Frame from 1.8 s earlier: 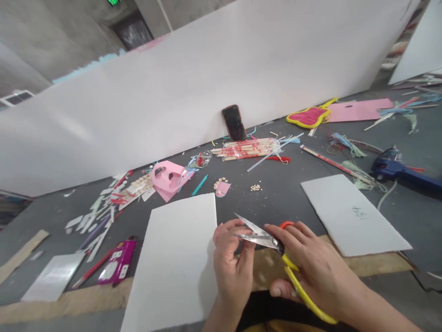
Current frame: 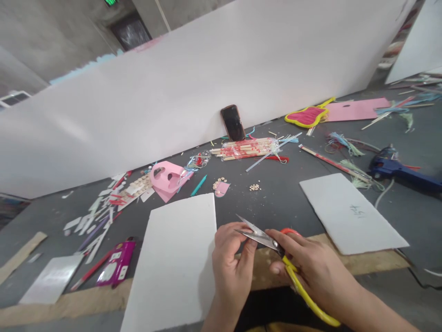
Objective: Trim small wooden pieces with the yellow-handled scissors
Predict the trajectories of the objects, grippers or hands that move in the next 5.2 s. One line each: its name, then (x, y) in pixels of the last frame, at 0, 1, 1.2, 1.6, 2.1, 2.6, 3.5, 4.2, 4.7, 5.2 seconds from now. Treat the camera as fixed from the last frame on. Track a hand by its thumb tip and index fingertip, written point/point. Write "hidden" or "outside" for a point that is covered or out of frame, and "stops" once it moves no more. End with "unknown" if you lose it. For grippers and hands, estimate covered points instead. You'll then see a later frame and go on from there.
left hand: (251, 238)/(255, 240) (251, 237)/(258, 243) (252, 238)/(261, 243) (251, 237)/(259, 243) (250, 239)/(258, 243) (251, 237)/(259, 241) (255, 235)/(262, 245) (254, 242)/(258, 246) (253, 233)/(258, 243) (247, 236)/(255, 241)
right hand: (274, 260)/(266, 232) (269, 278)/(267, 236) (269, 277)/(268, 235) (273, 261)/(268, 241) (267, 283)/(266, 237) (272, 260)/(267, 239) (271, 260)/(267, 239) (270, 270)/(266, 241) (271, 254)/(268, 240) (269, 269)/(266, 236)

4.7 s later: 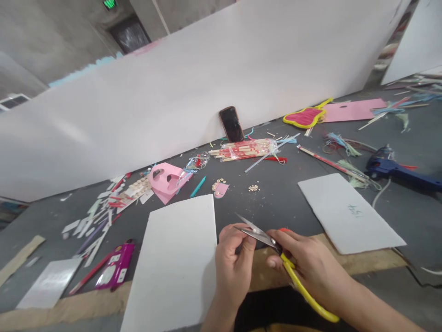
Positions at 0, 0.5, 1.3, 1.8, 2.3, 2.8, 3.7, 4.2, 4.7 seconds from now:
left hand: (252, 233)/(257, 243) (245, 236)/(254, 241) (254, 241)/(261, 249) (253, 241)/(259, 248) (251, 238)/(259, 244) (244, 238)/(252, 243) (251, 235)/(254, 243) (257, 237)/(263, 251) (252, 233)/(258, 244)
right hand: (269, 254)/(267, 241) (267, 269)/(265, 236) (267, 288)/(265, 239) (272, 261)/(267, 243) (267, 285)/(265, 235) (266, 266)/(266, 243) (267, 273)/(265, 240) (267, 300)/(262, 232) (267, 254)/(263, 236)

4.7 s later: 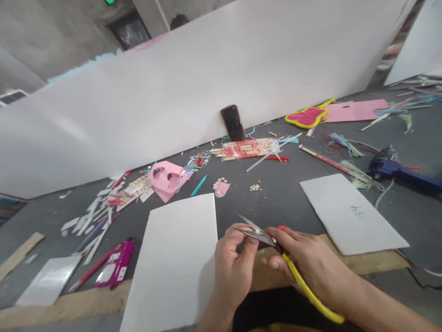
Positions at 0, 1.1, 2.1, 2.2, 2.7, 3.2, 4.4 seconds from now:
right hand: (270, 254)/(265, 236) (275, 257)/(263, 229) (270, 255)/(270, 247) (268, 261)/(267, 241) (266, 265)/(264, 236) (269, 254)/(266, 241) (267, 288)/(265, 238)

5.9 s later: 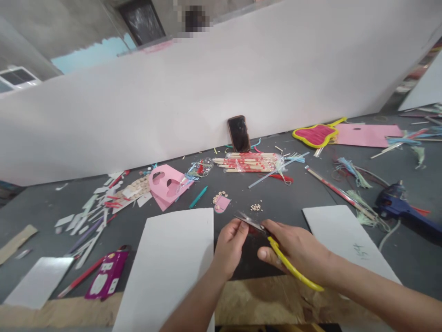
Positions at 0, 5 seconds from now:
yellow and red handled scissors: (274, 243) (259, 230)
small wooden stick piece: (246, 220) (238, 210)
left hand: (247, 219)/(254, 228) (258, 217)/(272, 229)
right hand: (258, 248)/(265, 243) (252, 242)/(259, 250)

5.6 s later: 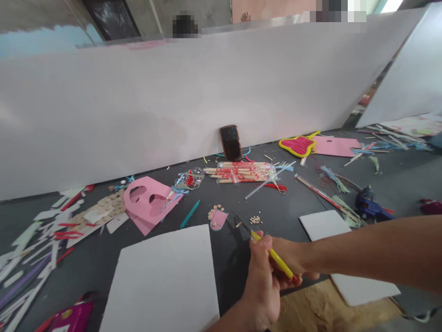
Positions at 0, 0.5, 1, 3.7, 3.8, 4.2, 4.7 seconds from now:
yellow and red handled scissors: (264, 244) (264, 247) (265, 243) (363, 257) stops
small wooden stick piece: (238, 224) (238, 224) (224, 261) (224, 261) (224, 261) (224, 261) (229, 257)
left hand: (263, 231)/(279, 244) (265, 233)/(277, 243) (278, 243)/(265, 231) (195, 287)/(203, 271) (200, 287)/(208, 273) (215, 292)/(225, 280) (226, 274)/(230, 278)

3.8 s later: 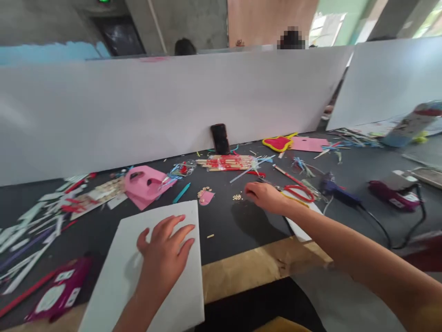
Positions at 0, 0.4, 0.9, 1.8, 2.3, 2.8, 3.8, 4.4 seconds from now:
yellow and red handled scissors: (294, 193) (294, 193) (294, 193) (294, 193) (294, 193) (291, 202) (285, 228) (265, 232)
small wooden stick piece: (211, 236) (211, 236) (215, 231) (222, 221) (225, 222) (230, 226) (225, 224) (228, 228)
left hand: (186, 235)/(194, 228) (198, 240)/(207, 234) (209, 232)/(212, 235) (222, 220)/(222, 225) (226, 223)/(227, 222) (236, 225)/(236, 226) (229, 220)/(229, 218) (235, 220)/(234, 221)
right hand: (243, 197)/(243, 193) (248, 192)/(243, 192) (254, 188)/(249, 188) (233, 189)/(231, 184) (265, 187)/(259, 187) unknown

